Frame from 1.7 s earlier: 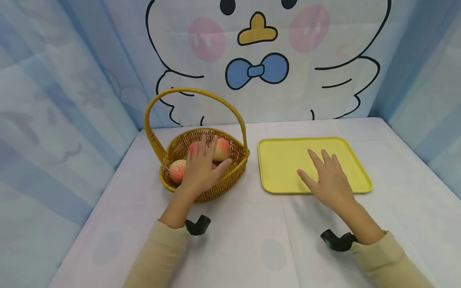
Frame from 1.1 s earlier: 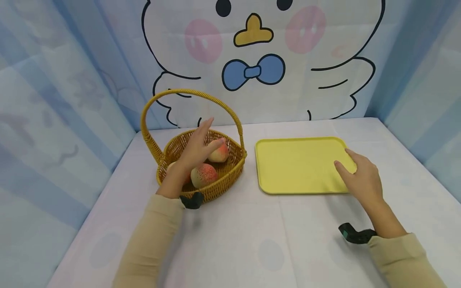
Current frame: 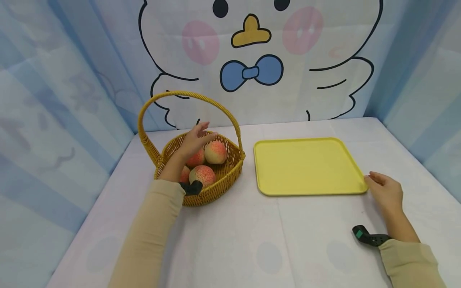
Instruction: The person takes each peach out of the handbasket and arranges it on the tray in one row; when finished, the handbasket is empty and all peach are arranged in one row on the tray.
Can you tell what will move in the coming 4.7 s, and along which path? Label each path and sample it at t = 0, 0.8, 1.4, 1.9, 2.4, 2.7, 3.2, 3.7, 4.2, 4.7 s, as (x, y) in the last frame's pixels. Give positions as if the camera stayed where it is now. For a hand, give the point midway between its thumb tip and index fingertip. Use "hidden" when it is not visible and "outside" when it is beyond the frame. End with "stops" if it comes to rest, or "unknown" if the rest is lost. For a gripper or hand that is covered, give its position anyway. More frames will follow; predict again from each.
pink and yellow peach: (215, 153) (215, 153) (215, 153) (218, 154) (219, 154) (220, 151) (216, 145) (210, 146) (219, 151) (240, 160)
left hand: (214, 127) (216, 140) (218, 143) (222, 149) (223, 150) (224, 147) (218, 141) (214, 142) (221, 149) (243, 159)

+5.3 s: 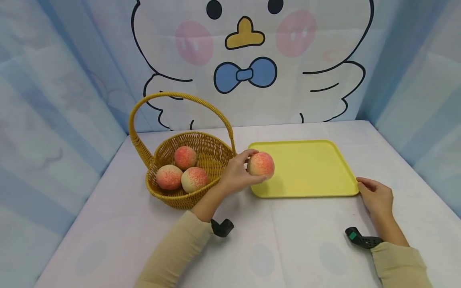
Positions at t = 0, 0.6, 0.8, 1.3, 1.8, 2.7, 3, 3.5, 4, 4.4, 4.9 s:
pink and yellow peach: (261, 166) (262, 164) (261, 164) (264, 165) (264, 165) (282, 163) (288, 162) (294, 162) (307, 162) (313, 161) (321, 160)
left hand: (264, 165) (265, 163) (265, 162) (266, 164) (263, 164) (281, 161) (287, 161) (293, 161) (304, 160) (311, 159) (318, 158)

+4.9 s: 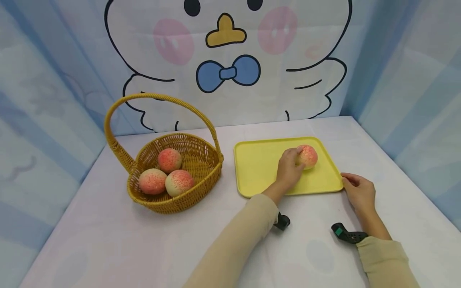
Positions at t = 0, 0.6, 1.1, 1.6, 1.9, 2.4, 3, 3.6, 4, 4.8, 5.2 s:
pink and yellow peach: (307, 157) (316, 155) stops
left hand: (303, 155) (311, 155) (316, 154) (303, 153) (282, 154) (253, 164) (210, 167) (190, 167) (187, 175) (187, 179) (188, 181)

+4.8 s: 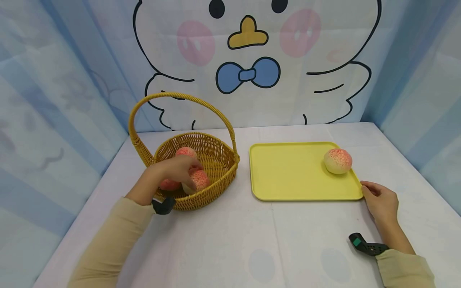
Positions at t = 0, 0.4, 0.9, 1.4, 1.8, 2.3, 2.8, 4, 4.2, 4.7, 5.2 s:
pink and yellow peach: (196, 182) (196, 182) (197, 182) (198, 173) (203, 166) (224, 170) (250, 166) (271, 178) (275, 178) (269, 178) (272, 177)
left hand: (203, 178) (204, 180) (203, 180) (203, 172) (208, 165) (226, 168) (251, 165) (272, 176) (273, 176) (267, 177) (268, 176)

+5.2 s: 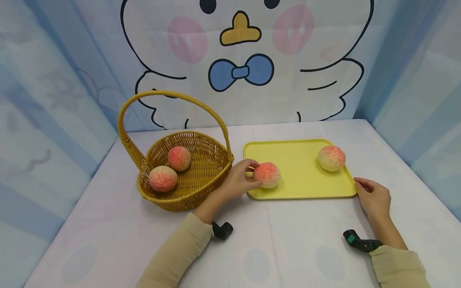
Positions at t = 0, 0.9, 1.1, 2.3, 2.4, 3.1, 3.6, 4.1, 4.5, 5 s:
pink and yellow peach: (267, 175) (284, 171) (291, 169) (304, 163) (304, 162) stops
left hand: (262, 175) (280, 170) (286, 168) (300, 162) (301, 161) (303, 158) (288, 152) (260, 159) (231, 163) (199, 171)

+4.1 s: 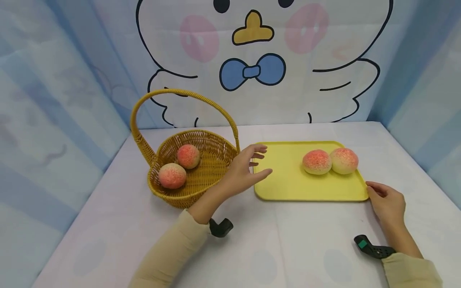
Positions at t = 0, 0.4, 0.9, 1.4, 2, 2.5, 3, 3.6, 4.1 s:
left hand: (270, 160) (241, 162) (208, 169) (195, 173) (184, 172) (181, 174) (181, 175) (181, 174) (184, 174)

